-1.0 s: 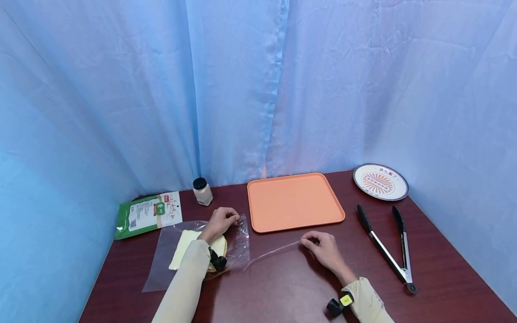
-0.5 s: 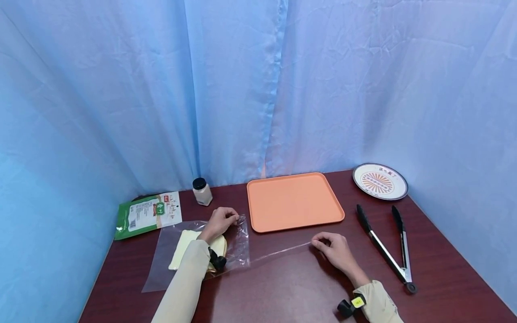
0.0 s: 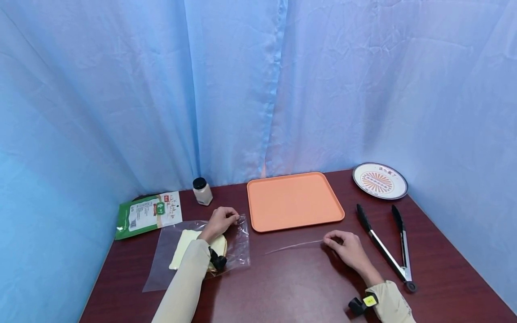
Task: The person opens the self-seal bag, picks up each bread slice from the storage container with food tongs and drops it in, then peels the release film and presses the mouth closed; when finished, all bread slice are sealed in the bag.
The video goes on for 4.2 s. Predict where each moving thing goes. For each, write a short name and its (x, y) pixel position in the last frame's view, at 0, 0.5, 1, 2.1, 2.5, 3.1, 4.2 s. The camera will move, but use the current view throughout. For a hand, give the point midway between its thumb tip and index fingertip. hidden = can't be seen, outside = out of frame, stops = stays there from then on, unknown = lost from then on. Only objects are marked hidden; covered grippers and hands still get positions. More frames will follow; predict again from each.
thin release film strip: (296, 245) (309, 245) (313, 241) stops
left hand: (243, 217) (243, 217) (243, 217) (244, 212) (236, 207) (218, 213) (218, 227)
right hand: (328, 238) (344, 231) (345, 227) (334, 229) (321, 233) (290, 247) (218, 281)

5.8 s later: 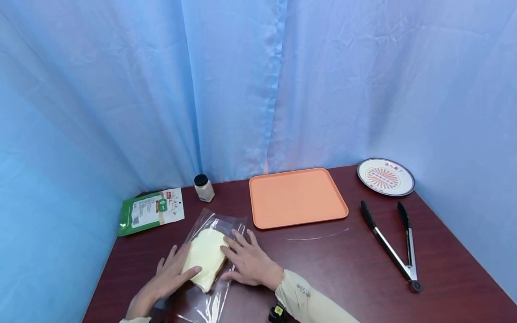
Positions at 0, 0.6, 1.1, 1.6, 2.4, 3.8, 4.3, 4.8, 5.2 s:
clear self-seal bag with bread slices: (207, 260) (212, 264) (212, 264) (213, 264) (212, 263) (210, 246) (211, 246) (211, 249) (204, 272)
left hand: (201, 251) (205, 274) (186, 259) (177, 253) (187, 257) (177, 246) (177, 247) (175, 247) (164, 270)
right hand: (226, 260) (224, 252) (232, 235) (239, 225) (236, 231) (242, 223) (248, 223) (249, 225) (250, 249)

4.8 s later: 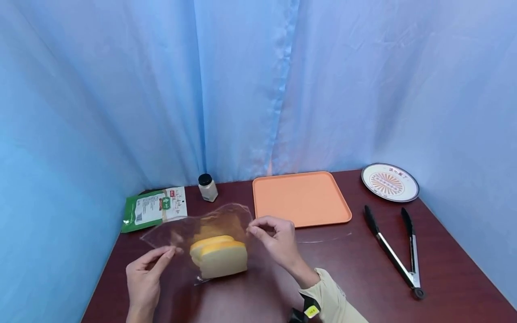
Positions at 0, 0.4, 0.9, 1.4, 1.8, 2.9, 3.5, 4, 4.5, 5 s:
clear self-seal bag with bread slices: (215, 249) (207, 272) (216, 292) (222, 280) (223, 265) (223, 263) stops
left hand: (179, 245) (167, 268) (186, 283) (200, 258) (201, 244) (205, 221) (203, 218) (202, 213) stops
right hand: (253, 226) (254, 250) (254, 273) (255, 244) (256, 231) (252, 217) (254, 213) stops

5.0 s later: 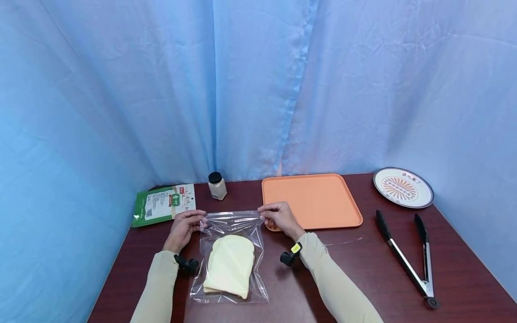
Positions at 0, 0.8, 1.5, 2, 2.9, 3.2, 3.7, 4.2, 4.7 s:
right hand: (264, 211) (266, 211) (262, 210) (261, 211) (264, 212) (266, 210) (268, 208) (256, 199) (225, 210)

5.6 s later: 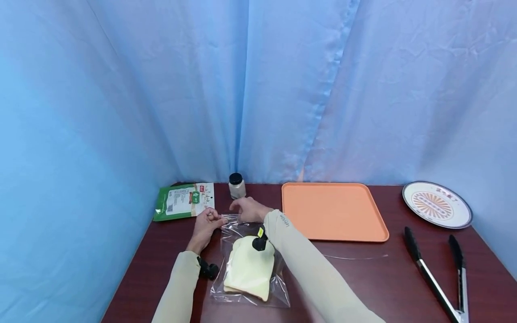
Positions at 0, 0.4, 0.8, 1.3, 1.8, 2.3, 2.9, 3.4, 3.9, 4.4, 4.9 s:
right hand: (239, 214) (248, 214) (256, 214) (264, 215) (269, 215) (274, 216) (280, 214) (272, 215) (269, 215) (275, 213) (304, 211)

